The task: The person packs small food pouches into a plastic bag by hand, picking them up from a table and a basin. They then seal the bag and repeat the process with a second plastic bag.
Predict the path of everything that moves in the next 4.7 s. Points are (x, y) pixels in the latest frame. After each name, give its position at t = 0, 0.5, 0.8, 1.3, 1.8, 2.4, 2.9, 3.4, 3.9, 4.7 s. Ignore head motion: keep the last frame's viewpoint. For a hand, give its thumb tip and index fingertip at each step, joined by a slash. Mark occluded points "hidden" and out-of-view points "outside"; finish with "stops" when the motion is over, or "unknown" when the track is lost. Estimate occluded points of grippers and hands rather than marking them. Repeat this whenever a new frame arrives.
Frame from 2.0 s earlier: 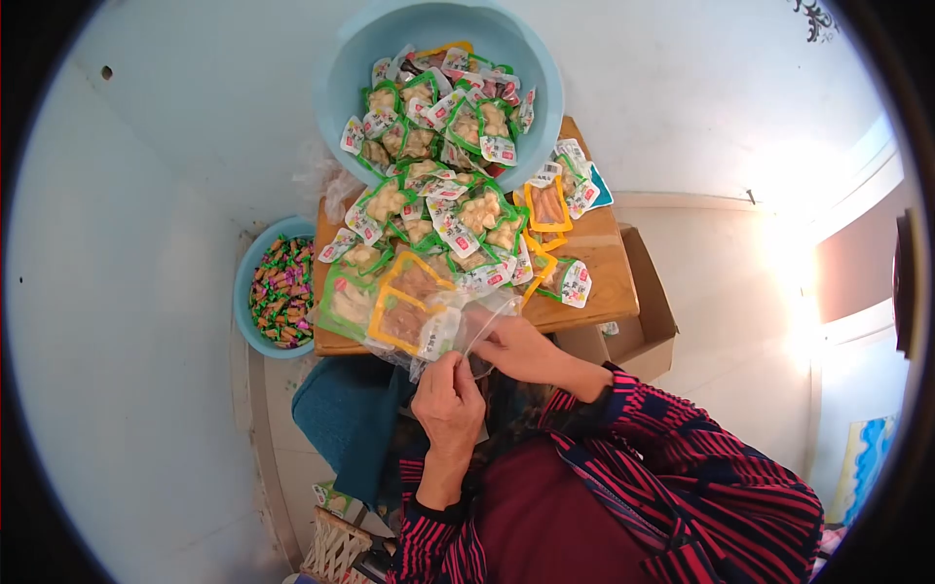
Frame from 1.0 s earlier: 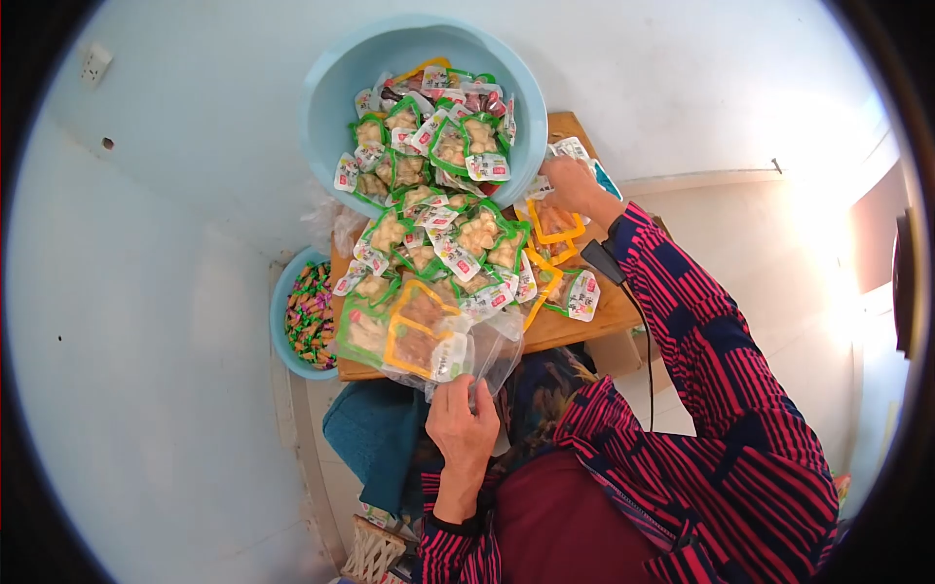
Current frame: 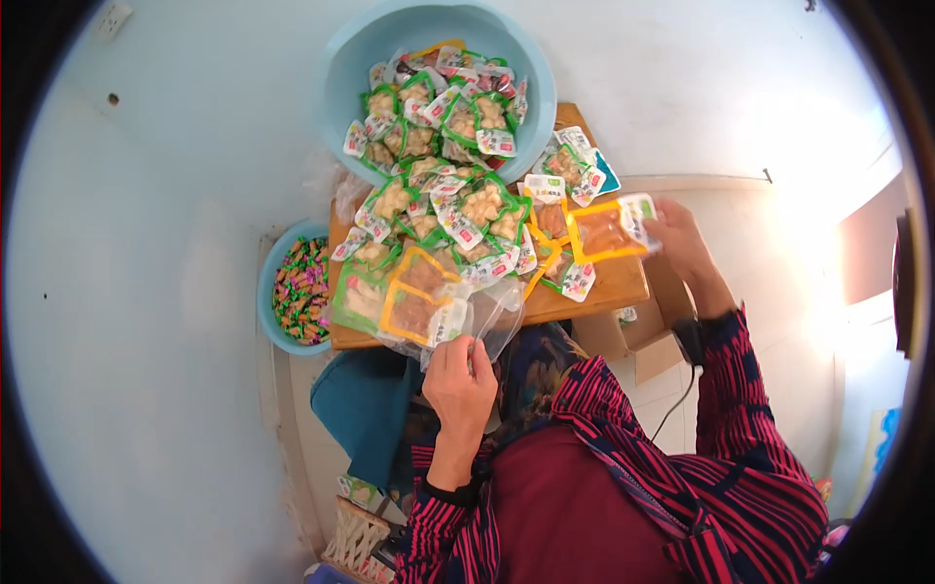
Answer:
clear zip bag of yellow pouches: (446, 305) (434, 311) (431, 311) (426, 305) (426, 303) (441, 306) (445, 309) (441, 310) (355, 427) (379, 494)
yellow-edged food pouch: (611, 229) (538, 341) (490, 320) (433, 285) (432, 281) (429, 279) (428, 281) (428, 281) (422, 355) (414, 478)
left hand: (475, 344)/(470, 343) (473, 343)/(467, 341) (477, 346)/(470, 346) (469, 348)/(465, 347) (469, 347)/(463, 347) (478, 382)/(469, 375) (485, 394)/(496, 367) (459, 386)/(459, 376) (278, 496)/(265, 494) (317, 528)/(293, 511)
right hand: (644, 222)/(639, 214) (577, 343)/(559, 324) (527, 332)/(513, 313) (463, 302)/(456, 280) (457, 300)/(451, 278) (460, 302)/(454, 289) (549, 286)/(540, 268) (523, 295)/(511, 287) (378, 390)/(384, 381) (359, 445)/(369, 450)

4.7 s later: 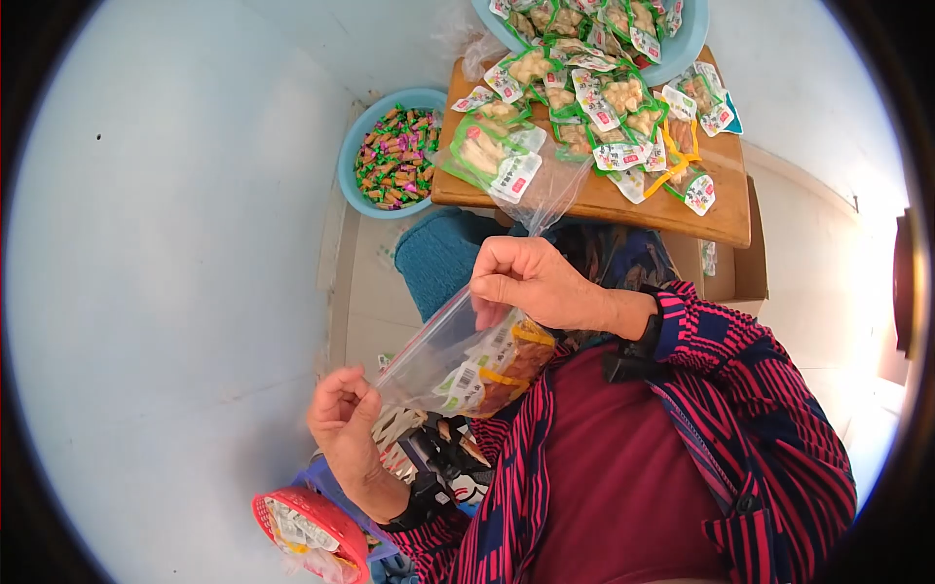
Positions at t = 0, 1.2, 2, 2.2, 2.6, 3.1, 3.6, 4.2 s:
clear zip bag of yellow pouches: (467, 358) (489, 384) (456, 396) (455, 394) (449, 405) (443, 404) (466, 371) (462, 376)
left hand: (377, 392)/(353, 366) (454, 399)/(441, 401) (455, 393)/(442, 401) (454, 388)/(442, 399) (461, 388)/(448, 390) (462, 387)/(450, 384) (401, 410)/(379, 398) (317, 433)/(311, 425)
right hand: (475, 285)/(483, 294) (483, 347)/(482, 344) (481, 337)/(488, 342) (476, 334)/(487, 340) (480, 334)/(493, 337) (470, 346)/(483, 338) (475, 340)/(487, 333) (481, 328)/(491, 326)

